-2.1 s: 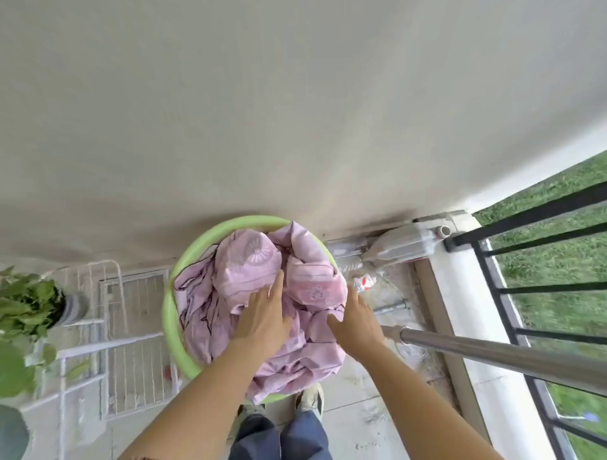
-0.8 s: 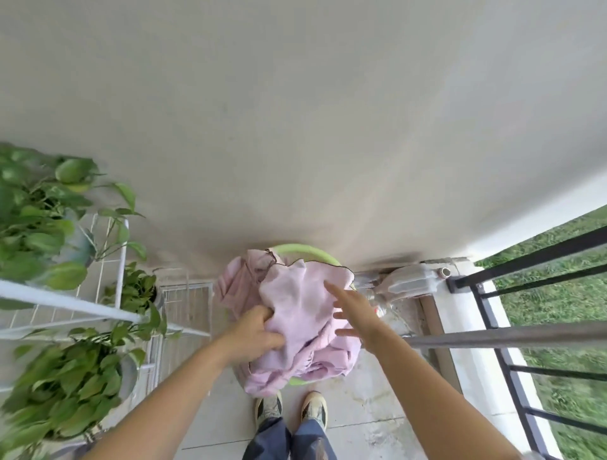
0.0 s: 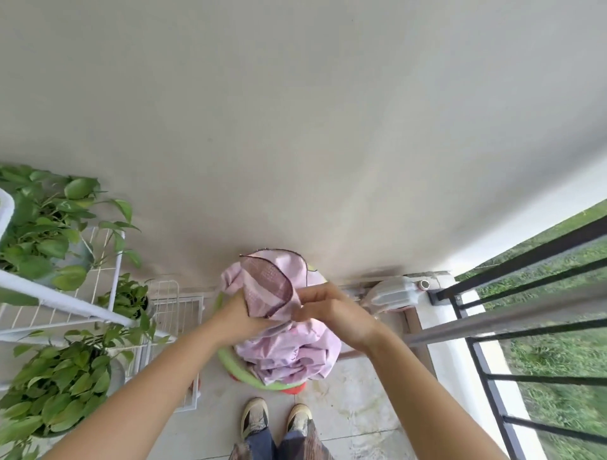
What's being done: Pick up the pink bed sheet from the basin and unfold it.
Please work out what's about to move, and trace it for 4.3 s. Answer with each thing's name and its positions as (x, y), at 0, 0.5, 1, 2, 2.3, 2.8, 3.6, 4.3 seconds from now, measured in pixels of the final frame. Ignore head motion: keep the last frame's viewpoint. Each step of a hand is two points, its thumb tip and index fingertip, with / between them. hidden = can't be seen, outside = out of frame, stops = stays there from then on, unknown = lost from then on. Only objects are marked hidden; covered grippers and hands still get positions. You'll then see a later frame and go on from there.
pink patterned bed sheet: (283, 318) (264, 322) (268, 288) (247, 234) (242, 241) (277, 281) (287, 255) (281, 228)
left hand: (295, 323)/(283, 296) (222, 247)/(248, 250) (250, 202)/(198, 134) outside outside (296, 131)/(283, 137) (262, 57)/(246, 66) (272, 53)/(263, 45)
right hand: (293, 317)/(288, 319) (299, 326)/(297, 278) (322, 99)/(309, 121) (294, 265)/(301, 255) (351, 208)/(345, 223) (355, 117)/(355, 100) (408, 39)/(390, 82) (367, 215)/(368, 213)

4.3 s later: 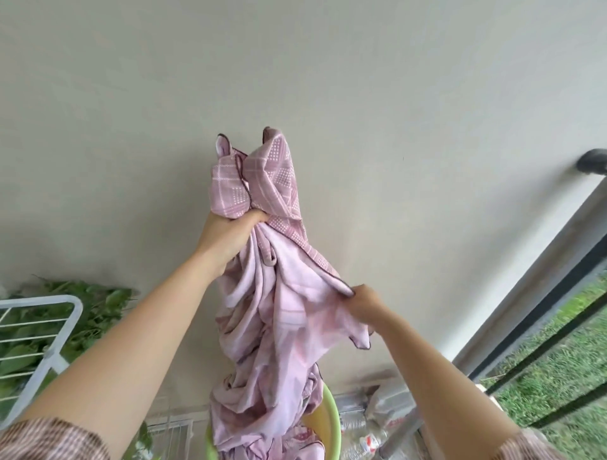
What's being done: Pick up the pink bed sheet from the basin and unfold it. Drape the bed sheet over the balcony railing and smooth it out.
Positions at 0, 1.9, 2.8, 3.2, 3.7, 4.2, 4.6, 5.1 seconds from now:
pink patterned bed sheet: (275, 313) (391, 183) hidden hidden hidden hidden hidden hidden
left hand: (268, 210)/(264, 207) (319, 222)/(315, 230) unknown

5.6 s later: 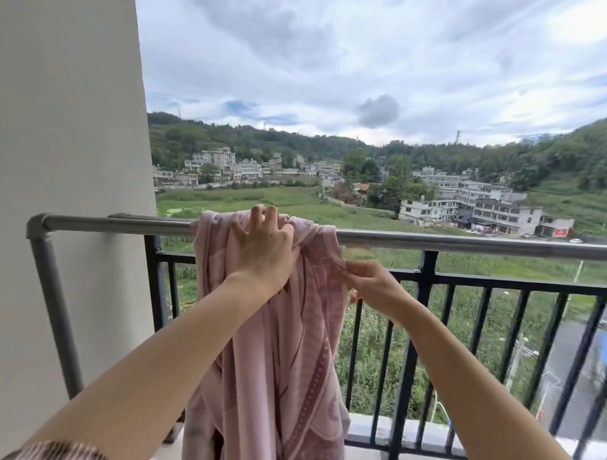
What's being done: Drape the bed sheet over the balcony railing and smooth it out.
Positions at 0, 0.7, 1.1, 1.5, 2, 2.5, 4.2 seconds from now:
pink patterned bed sheet: (273, 341) (308, 303) (298, 339) (285, 359) (279, 358) (273, 334) (485, 358)
left hand: (303, 240)/(285, 231) (258, 181)/(259, 196) (291, 208)/(277, 196) (282, 267)/(241, 223) (207, 259)/(195, 231) (177, 201)/(176, 208) (520, 236)/(489, 230)
right hand: (330, 272)/(320, 274) (380, 172)/(372, 180) (387, 215)/(394, 219) (402, 261)/(396, 255) (393, 285)/(391, 285) (376, 212)/(367, 232) outside

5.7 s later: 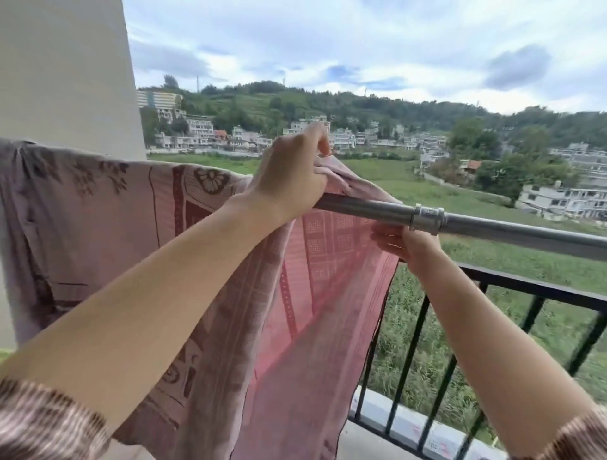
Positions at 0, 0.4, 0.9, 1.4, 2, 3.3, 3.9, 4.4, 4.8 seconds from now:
pink patterned bed sheet: (223, 299) (269, 290) (269, 275) (299, 308) (368, 368) outside outside outside outside
left hand: (317, 164)/(325, 146) (391, 233)/(389, 224) (435, 222)/(429, 207) (469, 258)/(465, 259) (530, 287)/(529, 303) outside outside outside outside
right hand: (394, 222)/(378, 222) (427, 283)/(435, 295) (447, 208)/(429, 208) (474, 256)/(477, 291) (576, 267)/(545, 283) outside outside outside outside

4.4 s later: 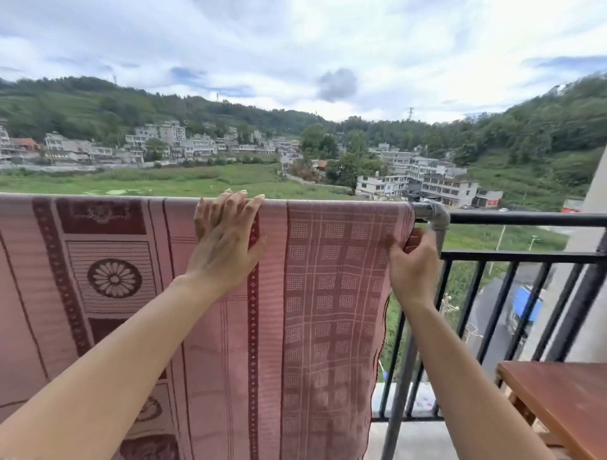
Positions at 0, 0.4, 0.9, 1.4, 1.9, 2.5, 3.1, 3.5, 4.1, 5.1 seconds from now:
pink patterned bed sheet: (209, 327) (156, 328) outside outside outside outside outside outside outside outside
left hand: (264, 236)/(258, 199) (162, 232)/(158, 196) outside outside outside outside outside outside outside outside
right hand: (392, 236)/(400, 236) (225, 246)/(222, 224) outside outside outside outside outside outside outside outside

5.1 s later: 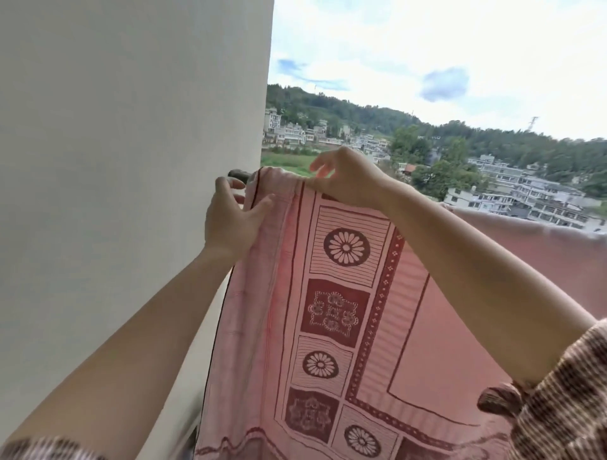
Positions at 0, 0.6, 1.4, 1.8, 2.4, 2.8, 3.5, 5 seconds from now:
pink patterned bed sheet: (379, 327) (403, 345) (399, 308) (398, 319) (473, 384) (587, 383) outside outside
left hand: (271, 192)/(243, 184) (195, 209)/(201, 221) (252, 151)/(254, 170) (190, 186)/(186, 193) (433, 241)/(419, 191) (468, 221)/(465, 200) (554, 287)/(539, 241) outside
right hand: (304, 178)/(310, 168) (322, 205)/(321, 210) (362, 186)/(369, 199) (388, 194)/(390, 194) (551, 245)/(557, 227) outside outside outside

